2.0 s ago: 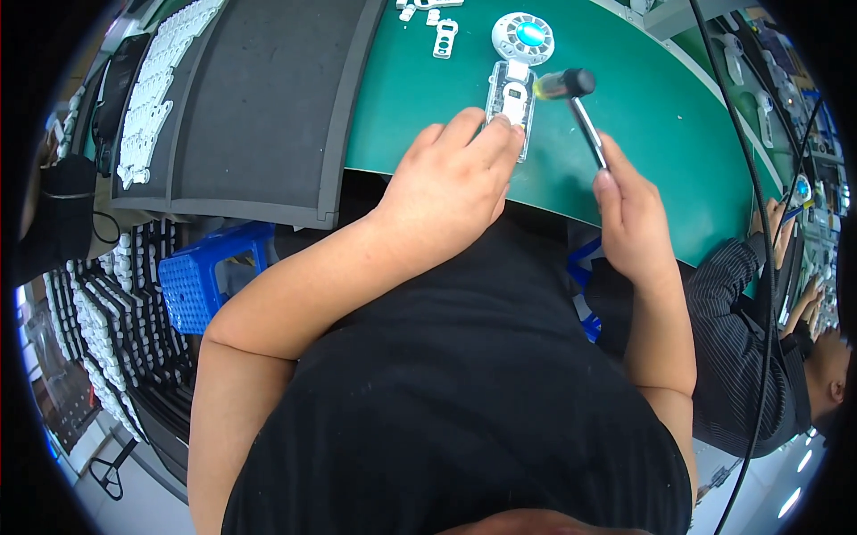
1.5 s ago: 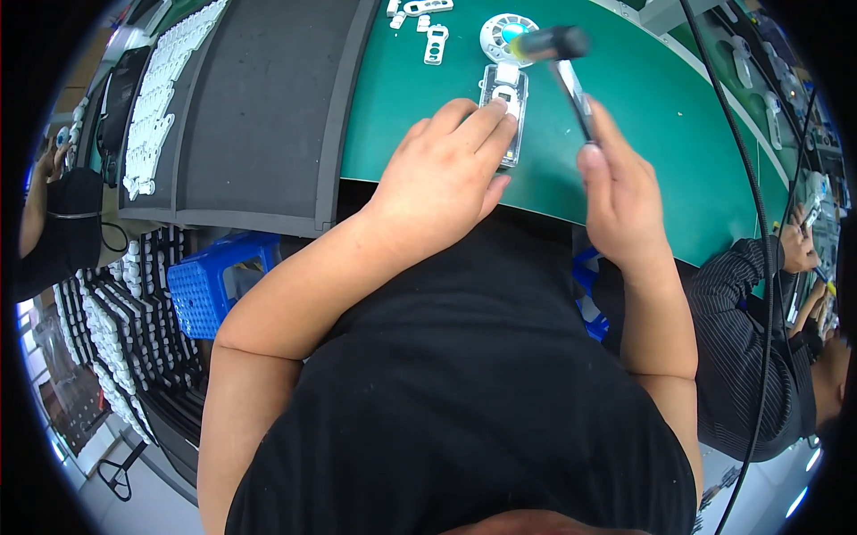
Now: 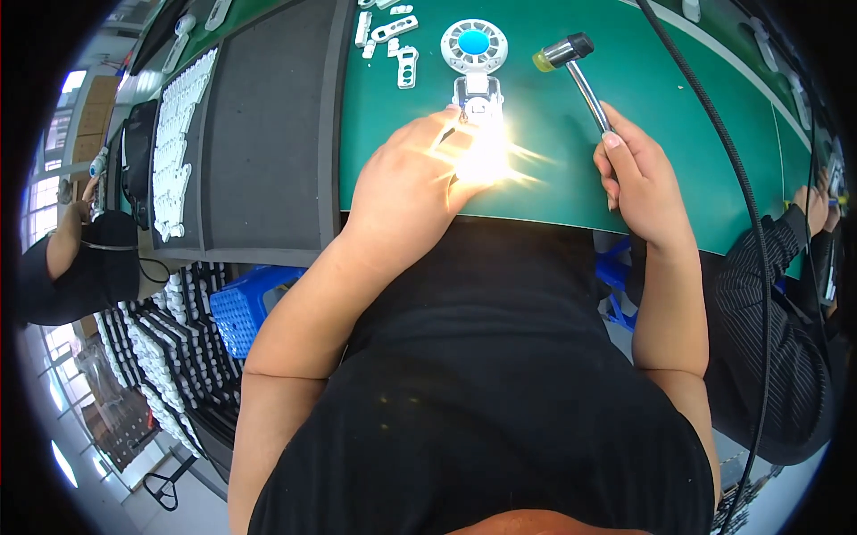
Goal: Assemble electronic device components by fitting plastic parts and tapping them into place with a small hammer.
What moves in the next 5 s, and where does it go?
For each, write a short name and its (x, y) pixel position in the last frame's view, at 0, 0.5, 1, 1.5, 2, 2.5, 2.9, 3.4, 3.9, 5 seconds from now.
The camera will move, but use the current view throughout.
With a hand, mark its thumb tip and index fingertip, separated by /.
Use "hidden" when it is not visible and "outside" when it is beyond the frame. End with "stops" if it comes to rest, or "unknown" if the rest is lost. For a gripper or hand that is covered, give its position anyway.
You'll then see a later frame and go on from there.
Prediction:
small mallet hammer: (589, 100) (619, 97) (646, 95) stops
white handheld fan with blue center: (475, 94) (475, 94) outside outside outside outside outside outside hidden hidden
white handheld fan with blue center: hidden hidden outside outside (510, 93) (512, 91) (490, 93) stops
white plastic cover plate: hidden hidden hidden hidden hidden hidden (354, 99) (485, 55) (541, 68) (499, 113)
left hand: (486, 178)/(480, 135) (486, 179)/(479, 108) outside outside (390, 148)/(376, 108) (189, 173)/(187, 174) (339, 100)/(352, 98) (478, 90)/(467, 58) (516, 166)/(499, 85) (519, 166)/(481, 56)
right hand: (606, 136)/(586, 106) (554, 39)/(558, 5) (497, 32)/(497, 17) (485, 44)/(483, 33) (505, 45)/(496, 14) (516, 40)/(509, 5) (464, 104)/(456, 62) (491, 93)/(497, 42) (543, 100)/(554, 59) (512, 140)/(509, 103)

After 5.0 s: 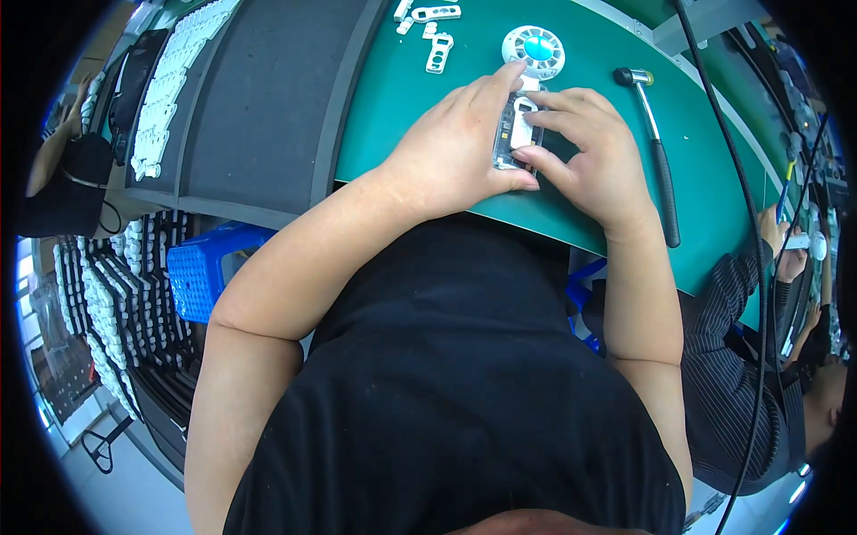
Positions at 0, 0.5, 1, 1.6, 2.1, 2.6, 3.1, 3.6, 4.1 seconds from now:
small mallet hammer: (655, 140) (655, 140) (655, 140) (562, 144) (637, 137) (591, 134) (562, 124) (585, 123) (610, 129)
left hand: (524, 177)/(520, 65) (523, 182)/(517, 105) (509, 180)/(525, 142) (511, 180)/(529, 147) (506, 180)/(525, 149) (511, 182)/(527, 147) (511, 180)/(530, 140) (506, 179)/(527, 141) (512, 179)/(518, 128)
right hand: (525, 151)/(532, 116) (528, 147)/(534, 119) (589, 124)/(608, 93) (583, 187)/(575, 144) (611, 189)/(608, 137) (597, 174)/(593, 129) (578, 163)/(572, 120) (593, 164)/(587, 118) (618, 155)/(604, 123)

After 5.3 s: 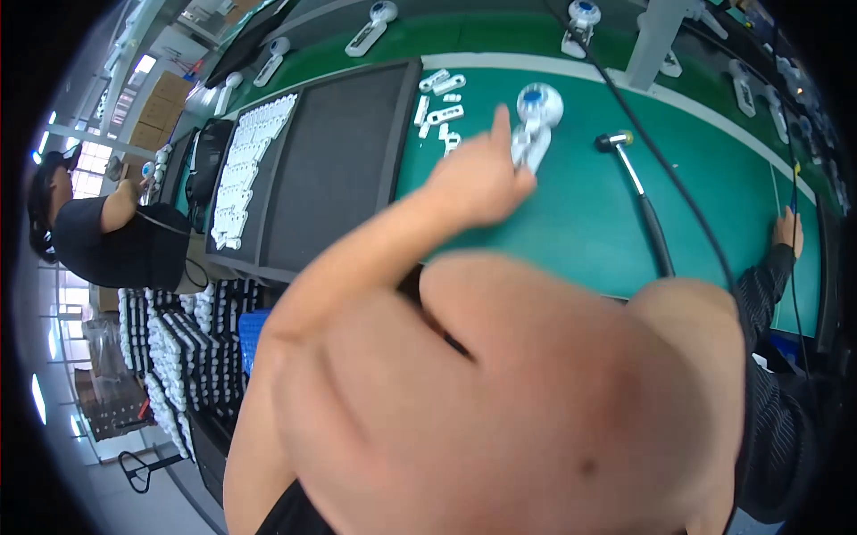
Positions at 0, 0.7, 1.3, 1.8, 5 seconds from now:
white handheld fan with blue center: (533, 130) (655, 1) stops
white handheld fan with blue center: (371, 29) (371, 29) (397, 9) (467, 185) (465, 186)
left hand: (522, 170)/(497, 113) (496, 11)/outside (416, 45)/(403, 44) (485, 247)/(484, 192) (149, 402)/(113, 309)
right hand: (457, 416)/(406, 382) (592, 255)/(570, 208) (795, 218)/(795, 191) unknown

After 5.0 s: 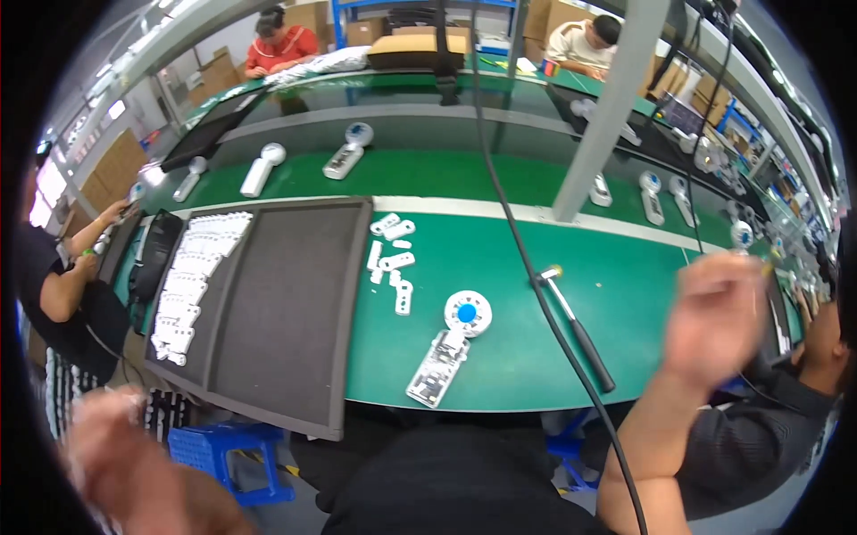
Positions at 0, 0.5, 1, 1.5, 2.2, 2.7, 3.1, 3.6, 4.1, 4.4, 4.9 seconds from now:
small mallet hammer: (573, 321) (573, 321) (573, 321) (573, 321) (573, 321) (573, 321) (573, 321) (573, 321) (573, 321) (573, 321) (476, 355)
white handheld fan with blue center: (450, 348) (436, 334) (441, 329) (445, 323) stops
white plastic cover plate: hidden hidden (211, 306) (418, 341) (466, 330) (465, 327) (449, 348) stops
left hand: (147, 520)/(98, 407) (221, 337)/(217, 330) (214, 311)/(213, 317) (404, 332)/(411, 339) (455, 392)/(443, 335) (461, 390)/(446, 337) (462, 391)/(438, 320) (458, 392)/(437, 318) (445, 414)/(444, 364) (444, 408)/(443, 367) (455, 407)/(457, 367)
right hand: (751, 280)/(734, 275) (461, 314)/(461, 275) (460, 313)/(459, 278) (426, 374)/(432, 342) (475, 358)/(474, 325) (474, 356)/(473, 324) (464, 374)/(458, 343) (458, 375)/(451, 347) (454, 367)/(448, 344) (536, 324)/(555, 289) (501, 378)/(487, 348)

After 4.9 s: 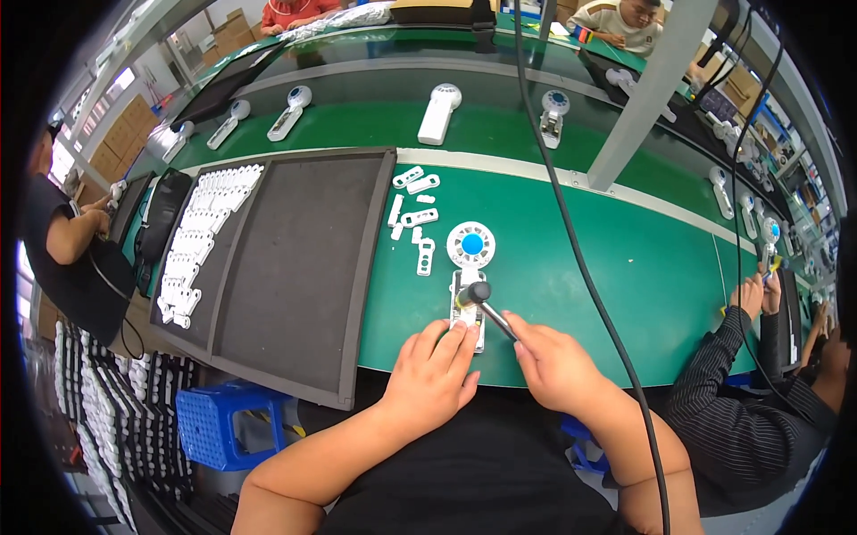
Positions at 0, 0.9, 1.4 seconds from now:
small mallet hammer: (501, 322) (522, 315) (510, 306)
right hand: (522, 348)/(509, 314) (541, 341)/(527, 300) (526, 335)/(513, 295)

